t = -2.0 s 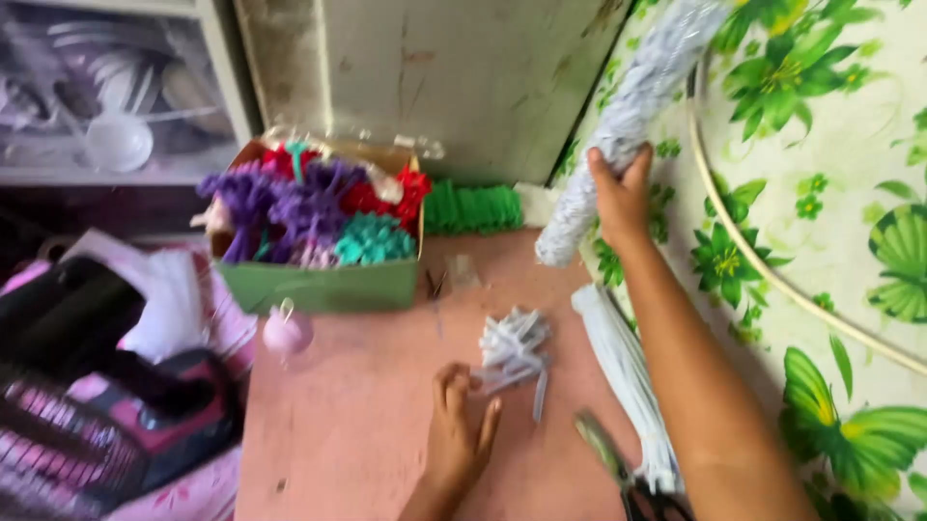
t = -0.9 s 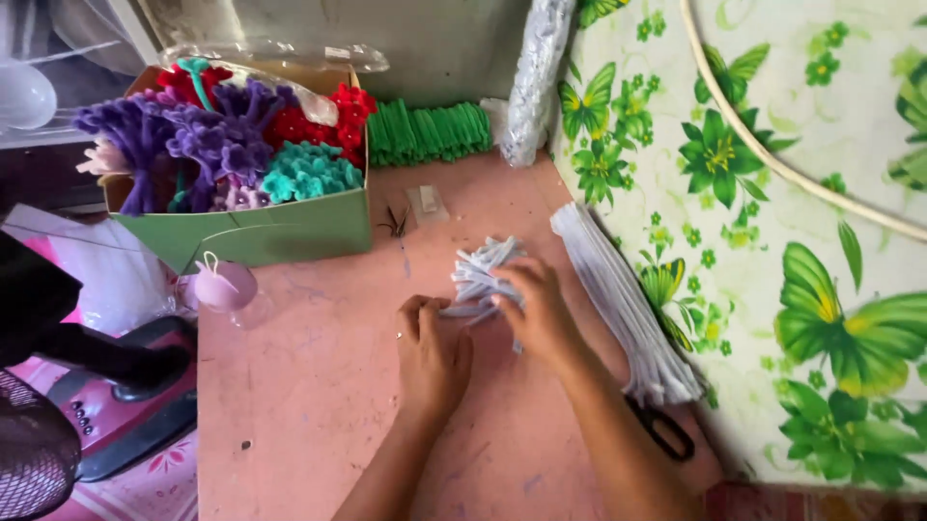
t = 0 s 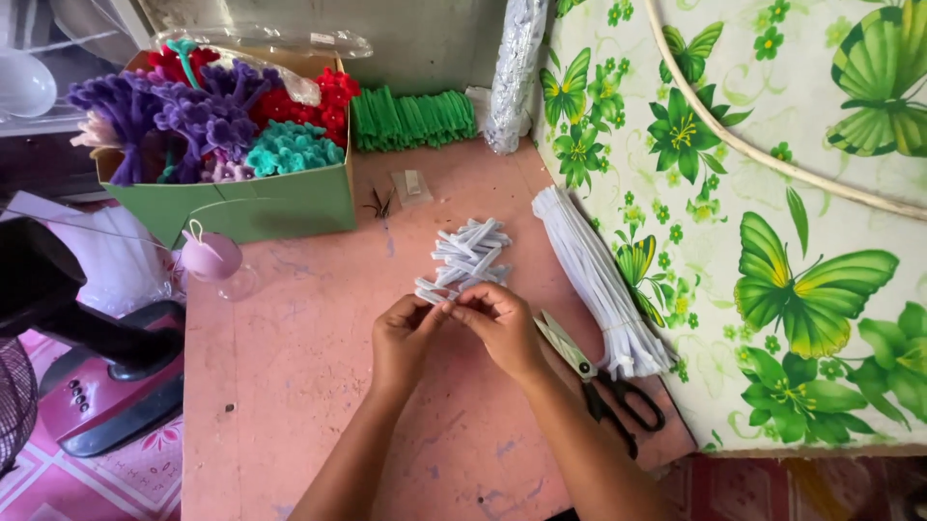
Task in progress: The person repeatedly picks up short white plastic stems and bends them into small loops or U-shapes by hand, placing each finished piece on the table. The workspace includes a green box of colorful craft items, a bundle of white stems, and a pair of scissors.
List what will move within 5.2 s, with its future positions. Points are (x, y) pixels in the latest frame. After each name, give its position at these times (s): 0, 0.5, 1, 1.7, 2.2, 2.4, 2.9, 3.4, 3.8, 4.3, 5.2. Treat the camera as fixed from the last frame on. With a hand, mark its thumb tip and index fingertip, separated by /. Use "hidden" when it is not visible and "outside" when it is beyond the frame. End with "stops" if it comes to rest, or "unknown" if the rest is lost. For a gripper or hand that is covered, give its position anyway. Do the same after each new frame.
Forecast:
short white stem: (437, 295) (469, 330) (480, 322) (461, 302) (471, 319) (470, 323) (472, 323) (464, 312) (466, 311) (459, 320) (469, 315)
left hand: (449, 304)/(443, 302) (468, 354)/(465, 343) (468, 351)/(464, 351) (453, 323)/(454, 328) (460, 335)/(457, 342) (460, 335)/(456, 341) (459, 339)/(458, 346) (453, 331)/(459, 341) (451, 335)/(453, 339) (441, 331)/(448, 338) (456, 326)/(453, 328)
right hand: (447, 310)/(453, 299) (471, 326)/(473, 306) (493, 310)/(498, 297) (468, 324)/(468, 315) (460, 343)/(469, 334) (457, 347)/(466, 339) (459, 343)/(468, 336) (454, 336)/(452, 327) (455, 331)/(453, 326) (461, 337)/(464, 311) (459, 330)/(462, 321)

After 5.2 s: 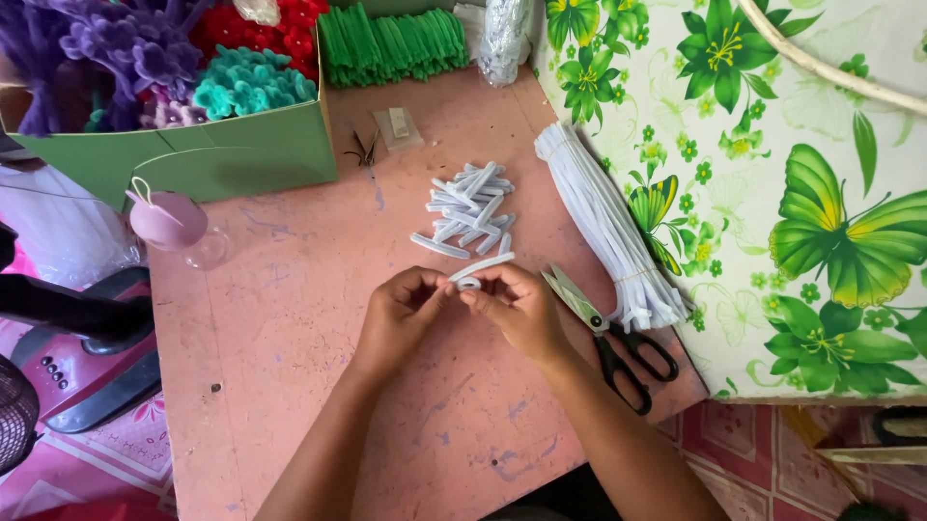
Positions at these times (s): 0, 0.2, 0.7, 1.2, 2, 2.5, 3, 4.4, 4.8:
short white stem: (472, 274) (470, 275) (474, 278) (475, 282) (469, 295) stops
left hand: (458, 287)/(455, 289) (456, 288)/(454, 293) (460, 291)/(457, 295) (465, 291)/(462, 289) (463, 294)/(458, 293) (454, 298)/(454, 295) (462, 307)/(458, 307) (450, 293)/(448, 293) (455, 294)/(451, 300)
right hand: (463, 292)/(466, 281) (460, 295)/(460, 275) (468, 291)/(466, 278) (483, 273)/(494, 263) (479, 301)/(470, 290) (468, 296)/(463, 276) (466, 291)/(467, 300) (465, 295)/(456, 278) (469, 290)/(463, 283)

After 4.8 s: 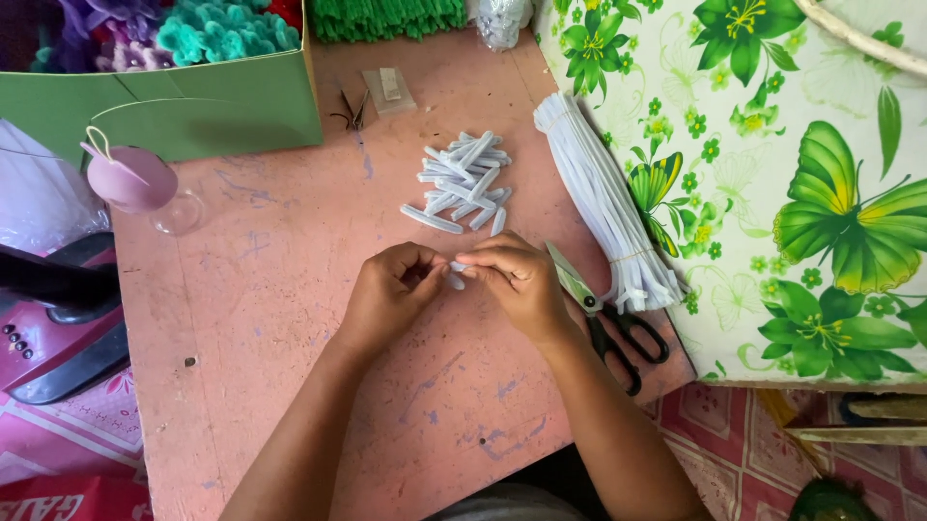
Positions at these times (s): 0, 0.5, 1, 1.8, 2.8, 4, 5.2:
short white stem: (456, 272) (455, 243) (449, 252) (427, 246) (459, 250) hidden (445, 290)
short white stem: (498, 221) (498, 221) (498, 221) (498, 221) (498, 221) (493, 229) (460, 236)
left hand: (447, 268)/(443, 275) (455, 255)/(451, 251) (463, 259)/(457, 259) (442, 247)/(443, 262) (443, 257)/(434, 228) (462, 264)/(449, 239) (457, 260)/(454, 262)
right hand: (463, 265)/(456, 257) (459, 260)/(458, 246) (462, 265)/(465, 258) (449, 263)/(445, 260) (471, 260)/(478, 262) (497, 238)/(499, 234) (454, 269)/(459, 260)

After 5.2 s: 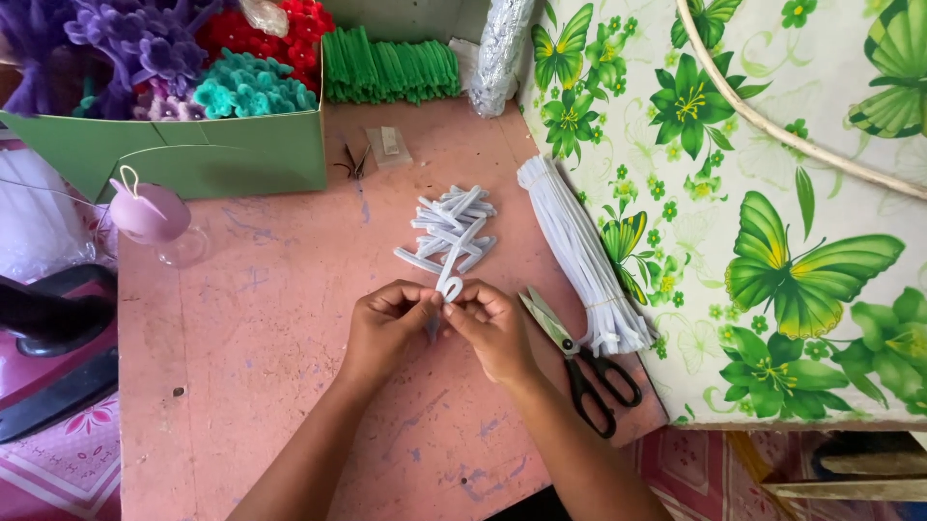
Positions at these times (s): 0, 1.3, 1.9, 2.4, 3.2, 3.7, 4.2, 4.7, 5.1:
short white stem: (449, 278) (456, 287) (454, 289) (470, 290) (461, 285) (458, 293) (453, 311) (442, 322) (443, 312)
left hand: (447, 299)/(443, 301) (439, 306)/(436, 318) (436, 305)/(434, 309) stops
right hand: (442, 308)/(447, 300) (444, 305)/(438, 303) (447, 310)/(444, 291) (451, 300)/(453, 312) (446, 304)/(444, 297) (464, 294)/(470, 282) (461, 311)/(447, 302) (444, 306)/(441, 305) (446, 310)/(446, 283)

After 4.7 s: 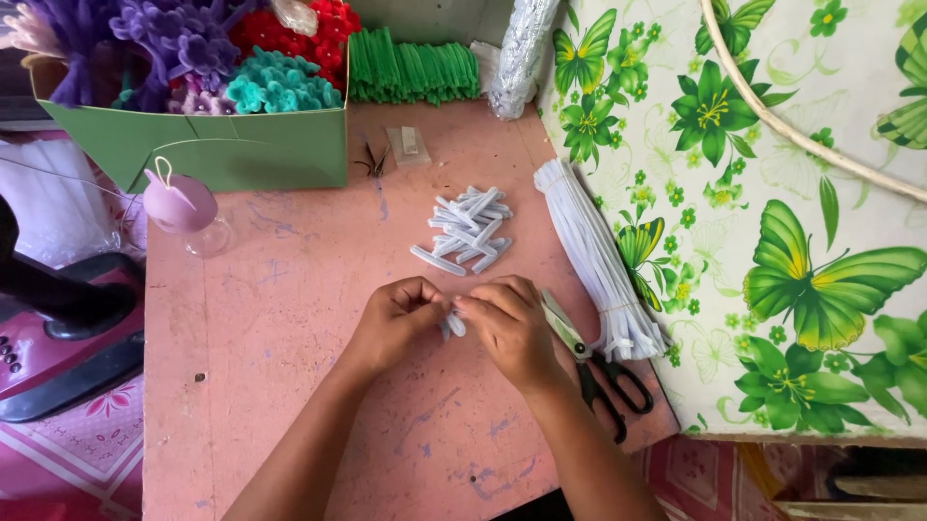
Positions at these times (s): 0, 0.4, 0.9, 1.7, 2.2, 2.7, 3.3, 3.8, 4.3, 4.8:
short white stem: (456, 321) (458, 311) (461, 311) (467, 309) (463, 316) (476, 283) (466, 292) (457, 290) (442, 284) (433, 282)
left hand: (449, 309)/(446, 312) (450, 307)/(448, 307) (452, 309)/(447, 311) (463, 307)/(452, 316) (457, 313)/(452, 318) (471, 302)/(469, 294) (464, 307)/(461, 302) (463, 302)/(457, 293) (455, 290)/(453, 291) (446, 288)/(441, 304)
right hand: (459, 305)/(456, 304) (460, 309)/(461, 282) (463, 300)/(460, 296) (470, 303)/(465, 293) (469, 308)/(461, 300) (467, 289)/(465, 280) (468, 297)/(468, 297) (463, 296)/(466, 294) (457, 297)/(456, 289) (451, 301)/(449, 297)

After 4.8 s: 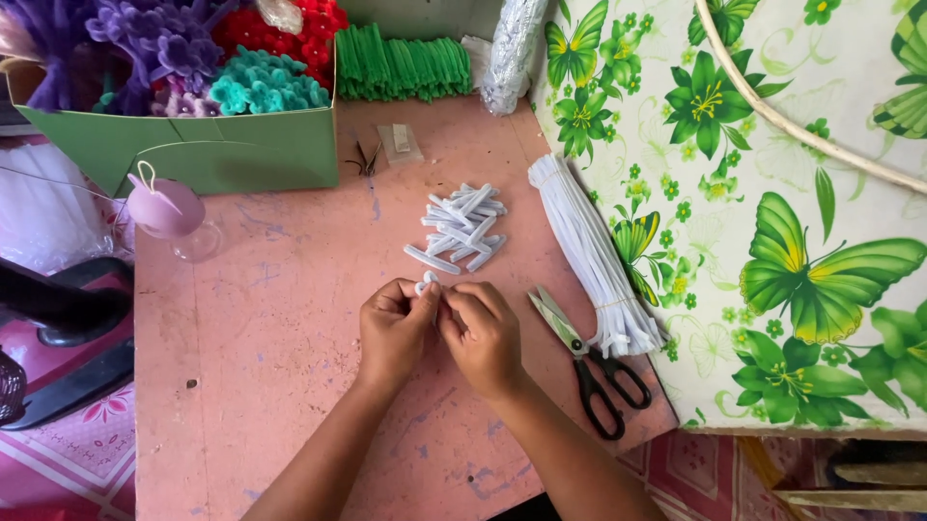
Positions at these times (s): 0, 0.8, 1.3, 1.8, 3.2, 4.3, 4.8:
short white stem: (426, 282) (450, 317) stops
short white stem: (432, 259) (432, 259) (427, 247) (450, 270) (443, 277) (503, 408) (514, 410)
left hand: (440, 288)/(435, 304) (386, 288)/(391, 258) (419, 285)/(410, 270) (446, 302)/(442, 300) (436, 300)/(438, 295) (466, 415)/(469, 428) (480, 429)/(474, 433)
right hand: (445, 301)/(442, 298) (477, 298)/(469, 285) (442, 276)/(442, 262) (456, 279)/(464, 247) (438, 295)/(438, 272) (490, 433)/(487, 424) (494, 424)/(488, 427)

